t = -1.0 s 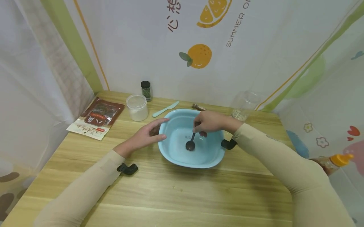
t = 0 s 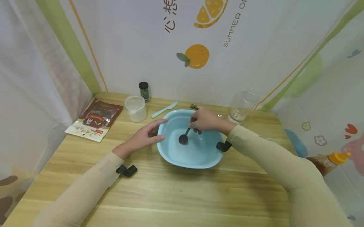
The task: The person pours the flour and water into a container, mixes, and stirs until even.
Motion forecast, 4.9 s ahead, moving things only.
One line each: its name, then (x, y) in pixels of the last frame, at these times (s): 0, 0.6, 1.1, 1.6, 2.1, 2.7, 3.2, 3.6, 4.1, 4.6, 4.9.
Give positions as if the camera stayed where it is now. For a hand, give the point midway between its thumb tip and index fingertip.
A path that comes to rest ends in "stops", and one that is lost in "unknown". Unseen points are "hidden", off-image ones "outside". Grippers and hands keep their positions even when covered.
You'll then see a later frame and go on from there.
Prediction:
dark brown spoon: (185, 135) (193, 130) (188, 132) (184, 134) (187, 140) (190, 135) (185, 134) (193, 135) (190, 131) (190, 129) (192, 140)
right hand: (191, 127) (196, 126) (192, 128) (190, 129) (192, 133) (193, 129) (190, 127) (195, 128) (192, 126) (194, 124) (197, 131)

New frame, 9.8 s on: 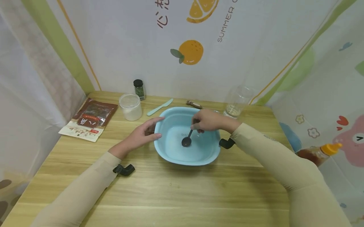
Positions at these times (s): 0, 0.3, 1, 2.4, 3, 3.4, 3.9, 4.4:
dark brown spoon: (189, 137) (188, 139) (187, 141) (181, 123) (194, 149) (182, 128) (179, 145) (193, 145)
right hand: (193, 131) (193, 131) (190, 133) (183, 118) (193, 139) (185, 122) (183, 136) (193, 135)

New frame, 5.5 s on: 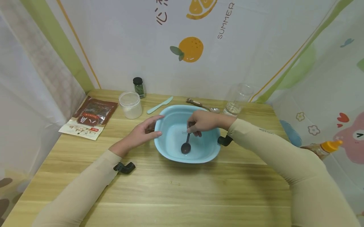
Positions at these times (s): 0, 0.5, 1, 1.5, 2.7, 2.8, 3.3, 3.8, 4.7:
dark brown spoon: (187, 143) (183, 135) (184, 127) (185, 128) (181, 122) (184, 120) (187, 120) (186, 130) (193, 132)
right hand: (189, 132) (186, 128) (187, 122) (186, 122) (186, 115) (188, 114) (190, 114) (189, 122) (196, 123)

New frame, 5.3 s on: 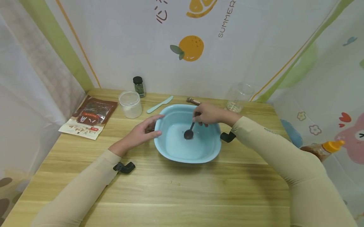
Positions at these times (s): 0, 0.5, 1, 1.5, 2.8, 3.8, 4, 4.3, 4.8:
dark brown spoon: (191, 129) (192, 132) (173, 139) (185, 121) (188, 131) (175, 133) (180, 122) (188, 128) (181, 122)
right hand: (194, 122) (194, 126) (176, 131) (188, 115) (191, 125) (180, 126) (184, 119) (189, 122) (184, 117)

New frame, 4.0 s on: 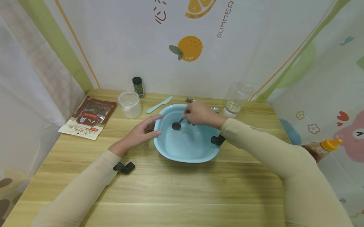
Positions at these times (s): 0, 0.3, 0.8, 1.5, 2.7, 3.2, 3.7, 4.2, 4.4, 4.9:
dark brown spoon: (180, 122) (188, 128) (180, 121) (194, 125) (188, 139) (185, 135) (189, 131) (189, 136) (184, 130) (189, 126)
right hand: (183, 118) (189, 122) (184, 117) (196, 119) (192, 130) (189, 127) (192, 124) (191, 127) (188, 123) (190, 120)

